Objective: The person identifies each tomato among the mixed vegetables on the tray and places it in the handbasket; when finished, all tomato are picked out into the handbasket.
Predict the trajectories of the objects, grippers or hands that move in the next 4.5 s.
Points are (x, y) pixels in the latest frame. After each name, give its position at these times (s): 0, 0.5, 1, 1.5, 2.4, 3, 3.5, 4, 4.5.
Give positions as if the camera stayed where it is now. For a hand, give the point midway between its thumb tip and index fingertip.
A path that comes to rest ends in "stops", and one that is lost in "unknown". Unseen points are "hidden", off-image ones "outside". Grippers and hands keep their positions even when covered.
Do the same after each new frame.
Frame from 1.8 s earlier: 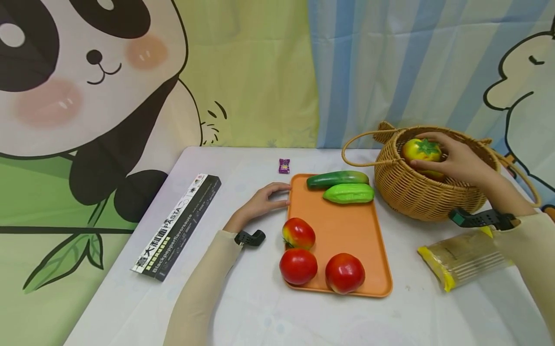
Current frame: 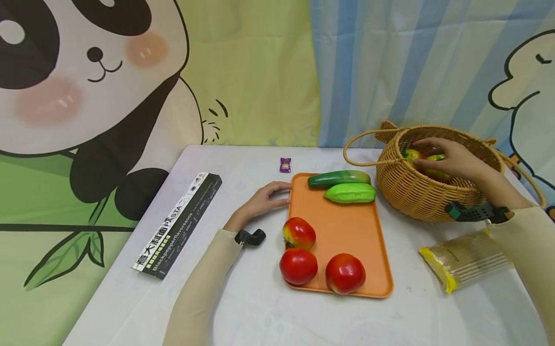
right hand: (414, 153) (418, 150) (414, 156) (413, 162) (396, 184) (381, 214) (368, 234) (353, 250) (345, 263)

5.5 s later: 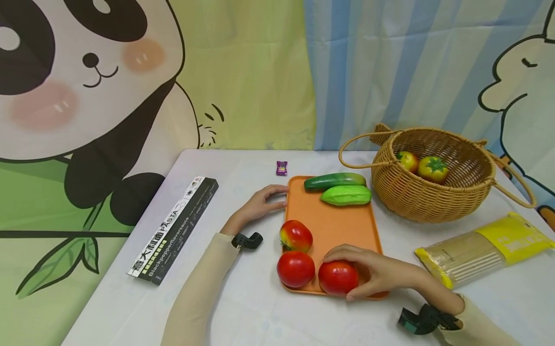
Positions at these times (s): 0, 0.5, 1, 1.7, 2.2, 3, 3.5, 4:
large red tomato: (338, 277) (343, 274) (353, 262) (375, 241) (383, 232) (411, 201) (423, 181) (433, 167)
right hand: (335, 281) (340, 277) (349, 265) (373, 247) (383, 238) (411, 208) (424, 184) (434, 168)

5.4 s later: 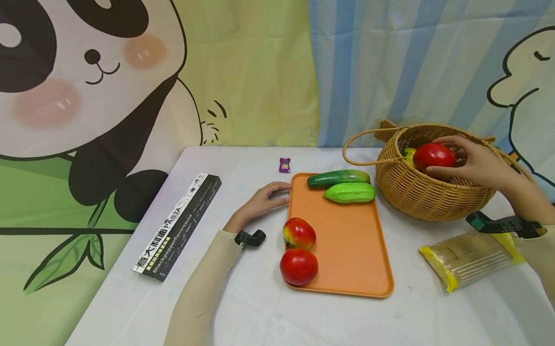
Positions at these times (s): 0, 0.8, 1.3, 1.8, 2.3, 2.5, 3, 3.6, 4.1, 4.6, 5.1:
right hand: (434, 157) (431, 158) (430, 157) (433, 156) (435, 155) (434, 152) (410, 160) (370, 176) (346, 194) (322, 217) (304, 230)

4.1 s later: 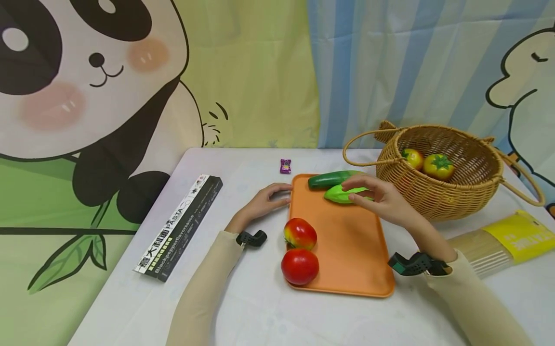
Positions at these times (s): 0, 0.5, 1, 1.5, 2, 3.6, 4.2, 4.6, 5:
red and yellow tomato: (300, 235) (300, 235) (300, 235) (300, 235) (305, 236) (339, 224) (360, 205) (380, 192) (397, 181)
right hand: (347, 194) (323, 217) (305, 229) (294, 233) (300, 234) (338, 221) (362, 203) (382, 191) (402, 179)

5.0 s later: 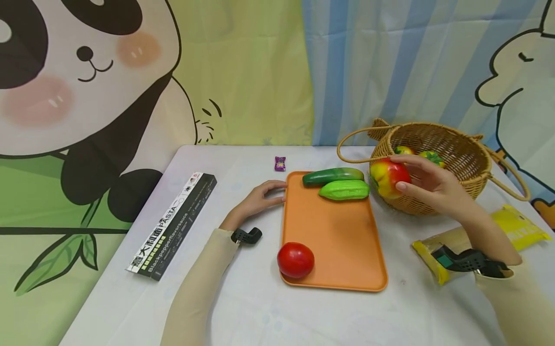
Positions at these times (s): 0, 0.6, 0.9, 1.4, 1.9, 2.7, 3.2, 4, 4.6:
red and yellow tomato: (390, 178) (412, 164) (422, 159) (431, 152) (430, 153) (428, 158) (424, 161) (423, 165) (425, 167)
right hand: (396, 175) (418, 162) (430, 155) (438, 146) (431, 148) (423, 156) (419, 160) (420, 158) (428, 152)

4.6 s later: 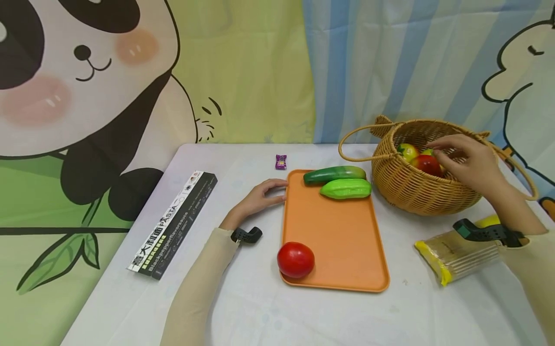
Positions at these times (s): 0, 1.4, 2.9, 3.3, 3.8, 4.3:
right hand: (432, 150) (378, 175) (299, 239) (289, 261) (289, 268) (294, 269)

